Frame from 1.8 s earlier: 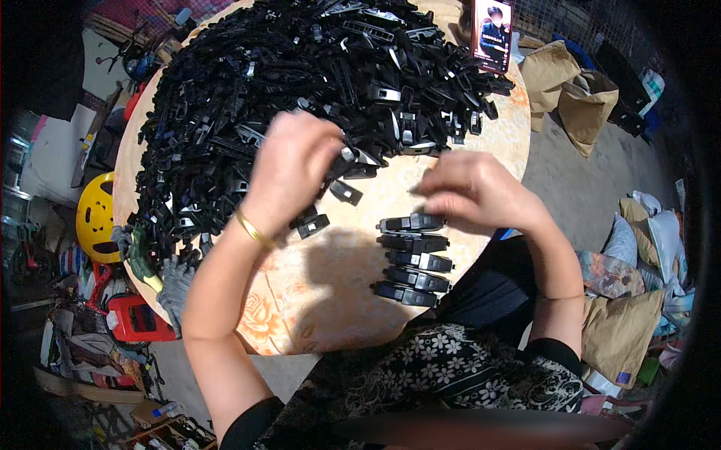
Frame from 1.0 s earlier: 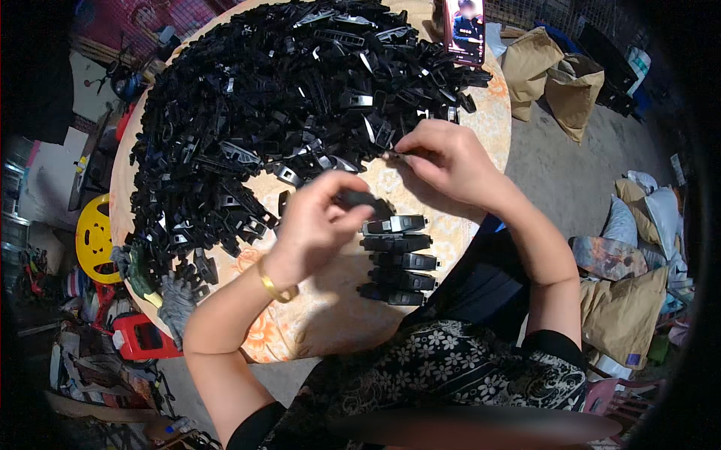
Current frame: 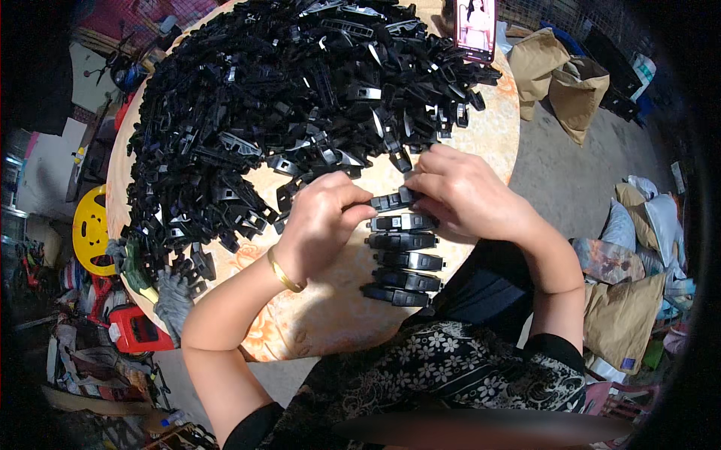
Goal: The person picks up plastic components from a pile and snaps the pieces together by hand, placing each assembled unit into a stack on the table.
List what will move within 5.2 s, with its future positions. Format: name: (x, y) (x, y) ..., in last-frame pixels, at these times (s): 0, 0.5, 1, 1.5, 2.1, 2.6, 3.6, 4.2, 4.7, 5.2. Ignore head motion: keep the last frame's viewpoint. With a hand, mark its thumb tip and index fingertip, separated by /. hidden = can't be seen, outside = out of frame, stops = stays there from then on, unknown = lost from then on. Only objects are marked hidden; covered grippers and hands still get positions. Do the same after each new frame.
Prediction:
black plastic buckle assembly: (392, 201) (406, 248) stops
black plastic buckle assembly: hidden hidden (322, 149) (362, 179) (389, 197) (398, 199) (405, 230) stops
black plastic buckle assembly: hidden hidden hidden hidden hidden hidden (335, 94) (400, 202) stops
small black plastic cap: hidden (393, 156) (408, 163) (423, 187) (422, 188) (411, 194) hidden hidden hidden hidden
small black plastic cap: hidden hidden hidden hidden hidden hidden hidden hidden (430, 162) (427, 183)
left hand: (367, 210)/(364, 198) (323, 129)/(326, 109) (323, 129)/(320, 115) (361, 162)/(367, 147) (369, 200)/(382, 180) (380, 211)/(375, 201) (327, 110)/(323, 82) (387, 211)/(386, 199) stops
right hand: (423, 206)/(426, 195) (389, 179)/(397, 158) (415, 168)/(404, 154) (425, 197)/(422, 179) (430, 216)/(425, 195) (422, 208)/(418, 190) (421, 154)/(424, 135) (418, 190)/(429, 199) (434, 170)/(435, 152) (427, 170)/(421, 166)

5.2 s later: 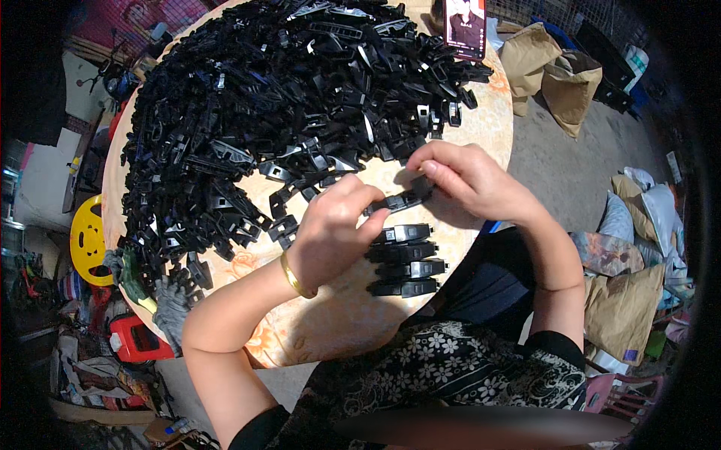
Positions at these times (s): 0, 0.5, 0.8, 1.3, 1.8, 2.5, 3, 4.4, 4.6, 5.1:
black plastic buckle assembly: (399, 201) (398, 198) (397, 201) (398, 201) (407, 249) (417, 257) stops
black plastic buckle assembly: hidden hidden hidden hidden hidden (345, 217) (382, 225) (400, 250) stops
small black plastic cap: hidden hidden hidden hidden hidden (372, 174) (393, 179) hidden hidden hidden
small black plastic cap: hidden hidden hidden hidden hidden hidden hidden (395, 175) (387, 168) (394, 191)
left hand: (380, 214)/(377, 206) (378, 215)/(376, 200) (383, 215)/(381, 202) (381, 215)/(378, 202) (235, 177)/(250, 152) (338, 231)/(330, 214) (379, 241)/(373, 225) (241, 211)/(254, 184) (242, 198)/(248, 179) (376, 221)/(370, 205)
right hand: (421, 172)/(415, 168) (437, 199)/(428, 178) (431, 199)/(429, 183) (429, 206)/(432, 191) (418, 241)/(413, 218) (380, 186)/(388, 179) (390, 173)/(392, 166) (412, 226)/(404, 211) (398, 188)/(387, 172) (399, 205)/(389, 181)

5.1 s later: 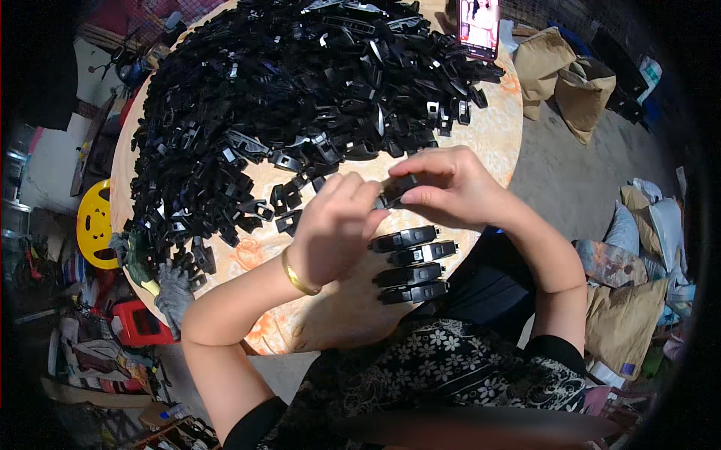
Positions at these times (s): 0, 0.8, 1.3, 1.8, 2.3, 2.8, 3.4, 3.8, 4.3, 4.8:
black plastic buckle assembly: (386, 199) (395, 223) (426, 246) stops
black plastic buckle assembly: hidden hidden hidden (376, 197) (372, 176) (388, 202) (392, 205) (394, 201) (400, 227) (411, 233)
small black plastic cap: hidden hidden (418, 149) (430, 162) (433, 195) (413, 202) (411, 197) (411, 193) hidden hidden
left hand: (382, 215)/(377, 198) (354, 214)/(346, 201) (259, 155)/(259, 140) (367, 209)/(367, 189) (372, 206)/(381, 182) (370, 206)/(367, 190) (371, 216)/(363, 206) (375, 214)/(366, 204) (355, 221)/(351, 203) (240, 153)/(244, 133)
right hand: (406, 199)/(396, 175) (417, 220)/(416, 199) (419, 164)/(426, 145) (422, 171)/(419, 151) (441, 201)/(424, 191) (421, 220)/(411, 197) (423, 210)/(420, 192) (421, 210)/(420, 191) (415, 234)/(411, 209) (422, 159)/(412, 137)

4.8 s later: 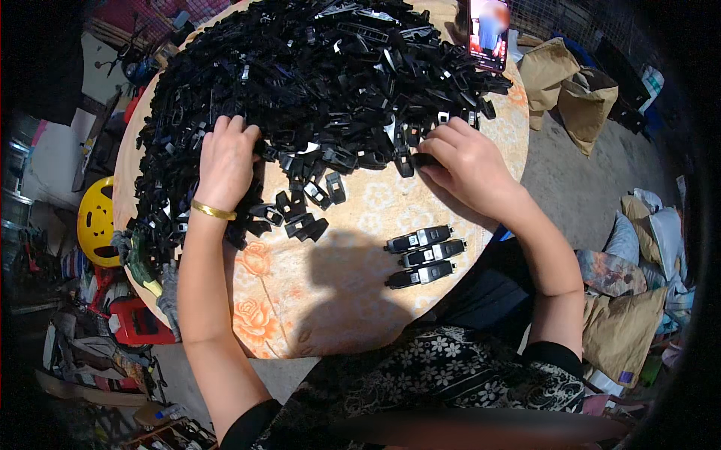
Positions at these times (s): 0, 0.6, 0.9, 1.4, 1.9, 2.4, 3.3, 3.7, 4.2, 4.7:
black plastic buckle assembly: hidden (398, 217) (396, 213) (394, 220) (412, 223) (428, 261) stops
black plastic buckle assembly: hidden hidden hidden hidden hidden hidden (399, 205) (400, 213) (394, 205) (410, 235)
black plastic buckle assembly: hidden hidden hidden hidden hidden hidden (395, 222) (396, 236) (396, 236) (389, 258)
small black plastic cap: (425, 160) (423, 190) (414, 207) hidden hidden hidden hidden hidden hidden hidden
small black plastic cap: hidden hidden hidden hidden hidden (400, 157) (425, 170) (415, 201) (416, 198) hidden
left hand: (248, 156)/(253, 136) (388, 207)/(381, 206) (373, 231)/(367, 220) (386, 233)/(378, 220) (388, 234)/(376, 219) (275, 111)/(291, 80) (385, 217)/(386, 197) (389, 226)/(384, 219) (383, 216)/(374, 197) (379, 274)/(364, 249)
right hand: (430, 168)/(421, 146) (435, 204)/(432, 182) (426, 218)/(419, 197) (415, 234)/(413, 211) (423, 230)/(421, 210) (398, 178)/(399, 158) (434, 185)/(430, 164) (425, 215)/(417, 192) (428, 209)/(421, 191) (438, 242)/(432, 222)

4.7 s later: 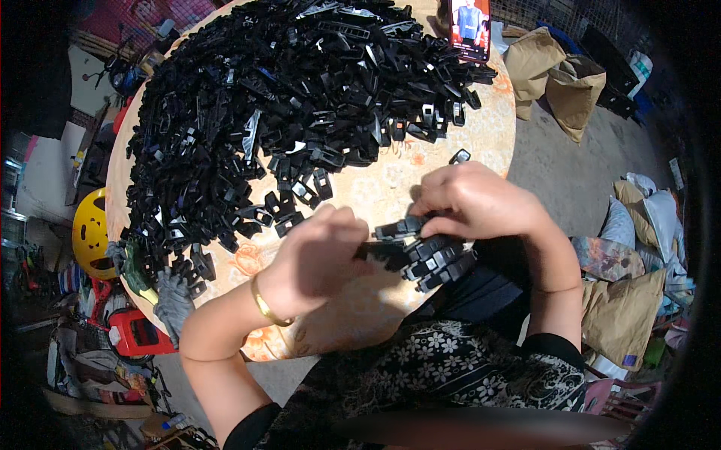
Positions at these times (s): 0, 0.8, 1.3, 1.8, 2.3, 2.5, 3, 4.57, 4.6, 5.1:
black plastic buckle assembly: (381, 253) (386, 186) (380, 184) (389, 208) (389, 208) (389, 208) (412, 229) (418, 245) stops
black plastic buckle assembly: hidden hidden hidden hidden (261, 122) (370, 181) (396, 214) (397, 231) stops
black plastic buckle assembly: hidden hidden hidden hidden hidden hidden hidden (321, 130) (342, 155) (395, 194)
small black plastic cap: (460, 159) (397, 180) (395, 175) hidden hidden hidden hidden hidden hidden hidden
left hand: (372, 270)/(355, 245) (374, 203)/(367, 187) (365, 196)/(359, 188) (344, 189)/(333, 173) (269, 140)/(254, 126) (354, 196)/(349, 174) (381, 231)/(384, 216) (290, 144)/(281, 142) (310, 163)/(299, 164) (376, 206)/(365, 196)
right hand: (430, 234)/(422, 215) (397, 178)/(390, 170) (406, 190)/(400, 167) (399, 194)/(392, 175) (399, 151)/(384, 124) (418, 168)/(404, 138) (416, 185)/(413, 162) (411, 173)/(406, 167) (413, 171)/(408, 165) (428, 182)/(422, 163)

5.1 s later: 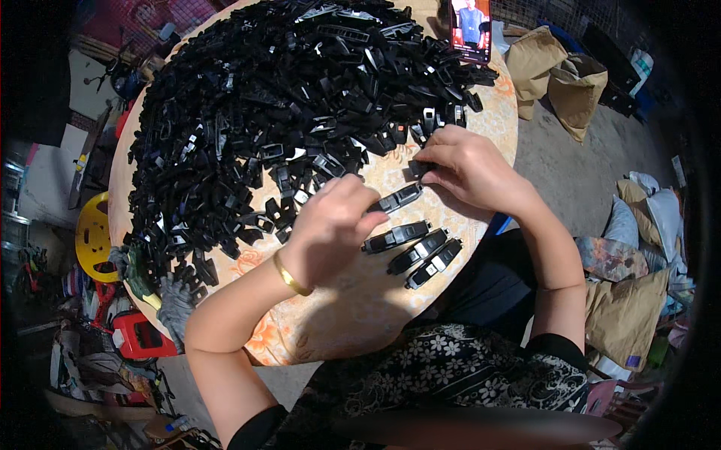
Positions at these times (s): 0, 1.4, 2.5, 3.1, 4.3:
black plastic buckle assembly: (395, 199) (412, 244) stops
black plastic buckle assembly: hidden (362, 175) (390, 203) (395, 228) (395, 228)
small black plastic cap: hidden (413, 136) (398, 199) hidden hidden
left hand: (377, 212)/(365, 202) (333, 185)/(342, 155) (383, 216)/(378, 205) (238, 126)/(233, 119) (391, 218)/(389, 194)
right hand: (429, 187)/(423, 167) (407, 150)/(421, 136) (405, 221)/(402, 201) (425, 163)/(421, 142) (433, 183)/(427, 161)

